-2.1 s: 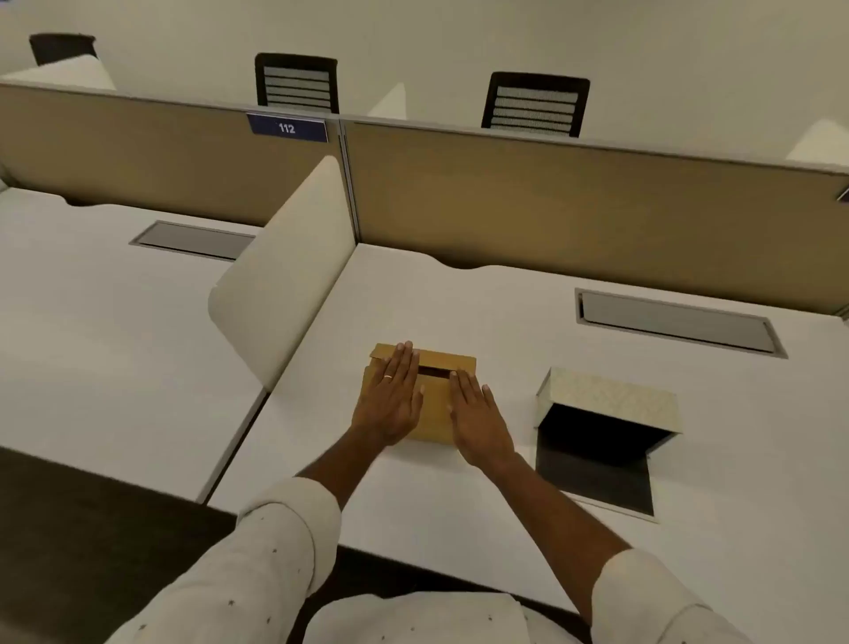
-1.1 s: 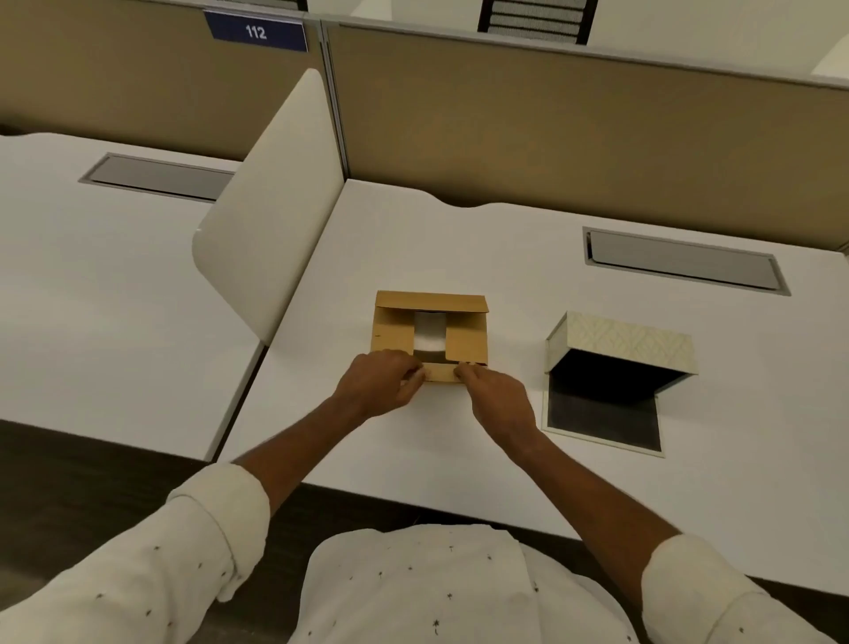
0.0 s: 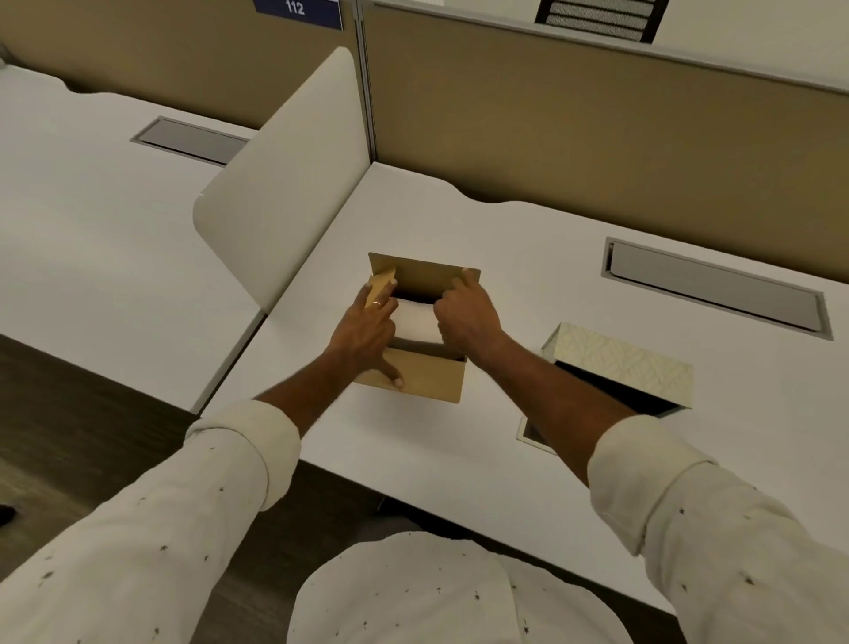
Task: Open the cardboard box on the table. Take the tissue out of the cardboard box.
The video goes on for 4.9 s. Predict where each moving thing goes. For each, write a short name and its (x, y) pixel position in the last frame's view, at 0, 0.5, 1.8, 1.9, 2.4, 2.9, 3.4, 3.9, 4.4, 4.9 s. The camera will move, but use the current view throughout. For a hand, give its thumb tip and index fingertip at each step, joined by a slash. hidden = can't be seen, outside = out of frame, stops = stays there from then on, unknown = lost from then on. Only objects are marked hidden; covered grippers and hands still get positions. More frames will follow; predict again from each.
brown cardboard box: (418, 340) (411, 325) (405, 329) (405, 327) (409, 312) stops
stack of white tissues: (417, 323) (417, 323) (417, 323) (417, 323) (419, 323) (417, 332) (413, 343) (412, 347) (413, 344) (401, 331)
left hand: (403, 376)/(380, 334) (378, 351)/(384, 256) (368, 343)/(408, 273) (368, 341)/(407, 273) (405, 323)/(413, 294) (409, 334)/(409, 323) (399, 345)/(402, 338) (397, 352)/(406, 335) (399, 352)/(415, 331) (385, 342)/(408, 297)
right hand: (445, 321)/(454, 325) (464, 344)/(463, 267) (440, 306)/(471, 289) (447, 300)/(473, 286) (432, 320)/(442, 301) (435, 341)/(439, 327) (433, 353)/(435, 338) (433, 356)/(435, 343) (430, 362)/(425, 322) (418, 352)/(418, 301)

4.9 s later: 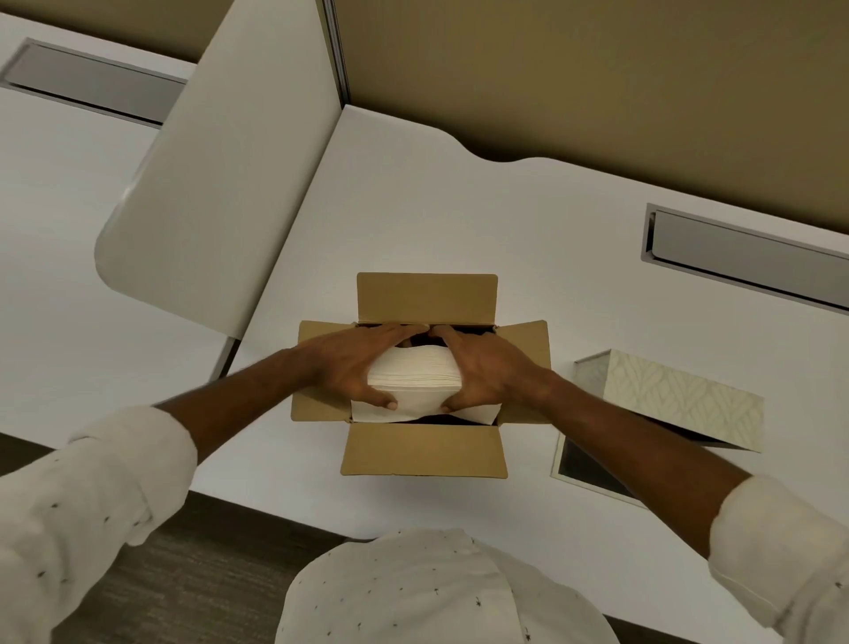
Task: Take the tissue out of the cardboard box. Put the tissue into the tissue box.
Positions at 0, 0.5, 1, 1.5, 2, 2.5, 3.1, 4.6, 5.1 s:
stack of white tissues: (417, 381) (412, 370) (428, 376) (445, 381) (490, 418) (455, 417) (677, 528) (645, 464) (652, 468)
left hand: (399, 405)/(420, 331) (377, 401)/(396, 318) (389, 417)/(394, 339) (393, 366)/(389, 330) (427, 405)/(424, 402) (388, 397)/(388, 391) (616, 491)/(579, 446) (595, 436)/(582, 423) (607, 441)/(571, 421)
right hand: (440, 409)/(432, 333) (445, 402)/(448, 332) (465, 402)/(474, 334) (468, 406)/(485, 317) (545, 397)/(581, 365) (512, 408)/(544, 384) (737, 524)/(716, 505) (711, 464)/(705, 456) (726, 464)/(723, 461)

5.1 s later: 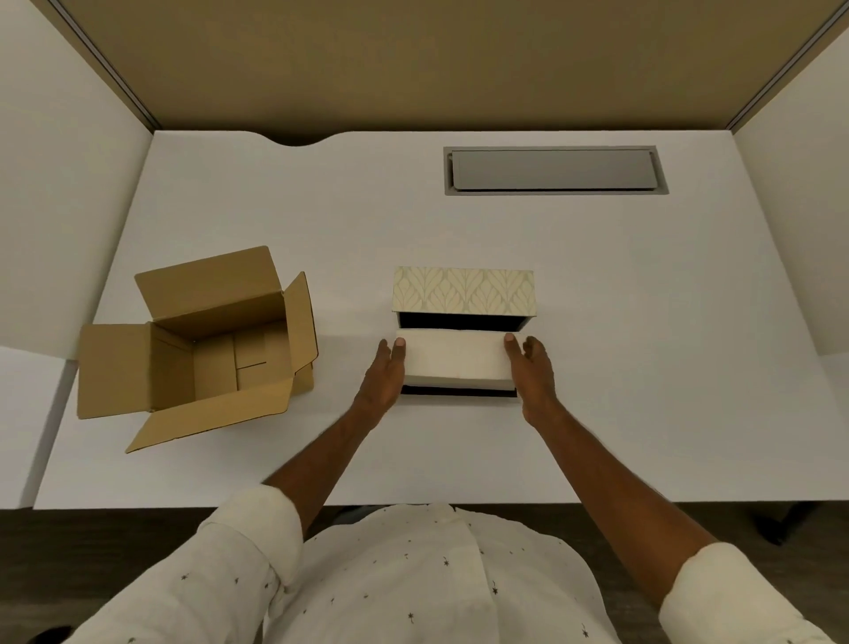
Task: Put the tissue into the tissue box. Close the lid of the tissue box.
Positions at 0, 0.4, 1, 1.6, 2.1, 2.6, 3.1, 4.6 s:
left hand: (401, 343)/(388, 341) (480, 417)/(475, 367) (481, 418)/(463, 363) (466, 412)/(465, 363) (458, 404)/(463, 362) (384, 358)/(378, 349) (401, 349)/(397, 351) (476, 411)/(475, 365)
right hand: (512, 334)/(528, 337) (475, 282)/(482, 251) (447, 322)/(459, 284) (445, 311)/(461, 278) (444, 323)/(456, 286) (519, 348)/(534, 351) (508, 347)/(511, 348) (465, 314)/(474, 264)

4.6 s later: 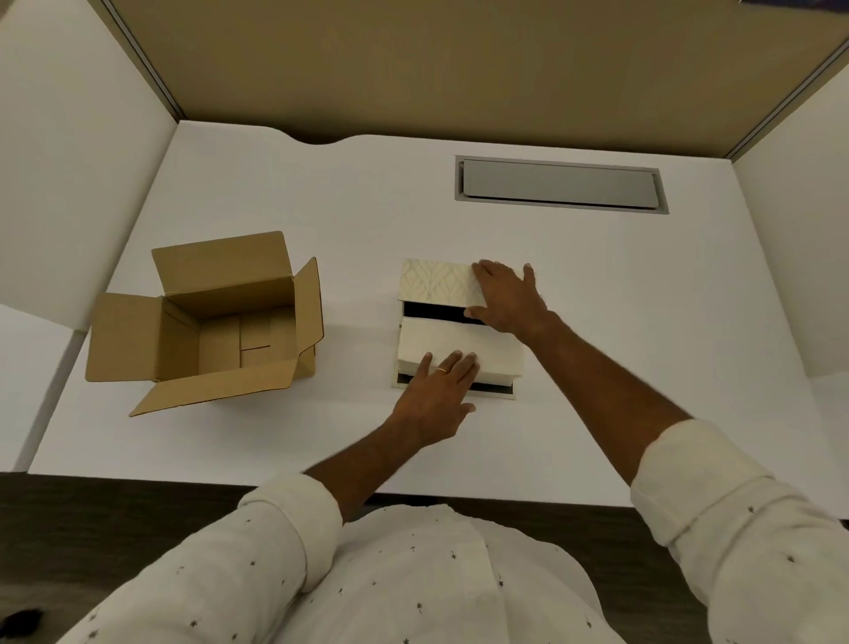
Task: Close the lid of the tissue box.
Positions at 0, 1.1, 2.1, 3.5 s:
stack of white tissues: (459, 347) (448, 373) hidden hidden
cream patterned tissue box: (460, 301) (459, 335) (463, 338) (460, 348)
left hand: (472, 405)/(474, 360) (440, 429)/(454, 394) (433, 369)/(445, 304) (423, 388)/(433, 345)
right hand: (468, 309)/(480, 263) (492, 363)/(476, 322) (471, 382)/(480, 323) (480, 397)/(477, 361)

